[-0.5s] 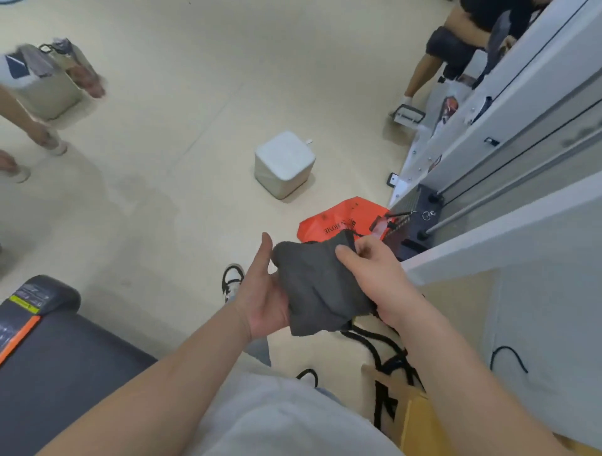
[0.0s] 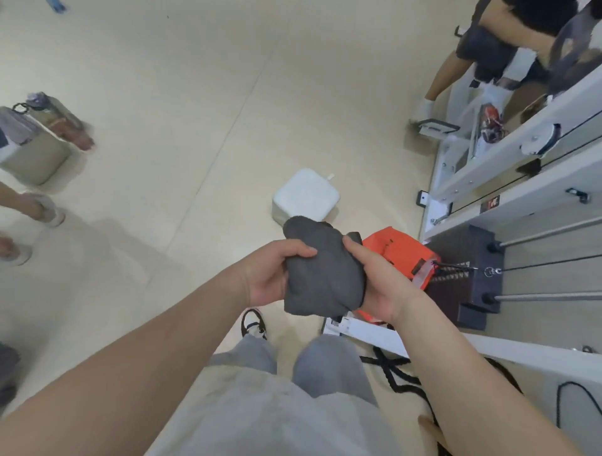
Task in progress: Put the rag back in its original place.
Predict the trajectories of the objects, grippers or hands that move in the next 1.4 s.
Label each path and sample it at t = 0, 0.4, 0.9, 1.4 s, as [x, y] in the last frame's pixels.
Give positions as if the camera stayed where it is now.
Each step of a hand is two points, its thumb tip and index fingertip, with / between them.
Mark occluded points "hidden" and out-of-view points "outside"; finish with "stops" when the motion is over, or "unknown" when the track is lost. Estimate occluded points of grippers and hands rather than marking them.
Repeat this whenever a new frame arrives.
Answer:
dark gray folded rag: [323, 269] [319, 184] [302, 187] [305, 191]
left hand: [316, 256]/[329, 255] [308, 171]/[312, 176] [292, 181]/[297, 179] [303, 178]/[306, 174]
right hand: [341, 239]/[323, 249] [333, 171]/[332, 168] [313, 183]/[313, 184] [317, 181]/[319, 181]

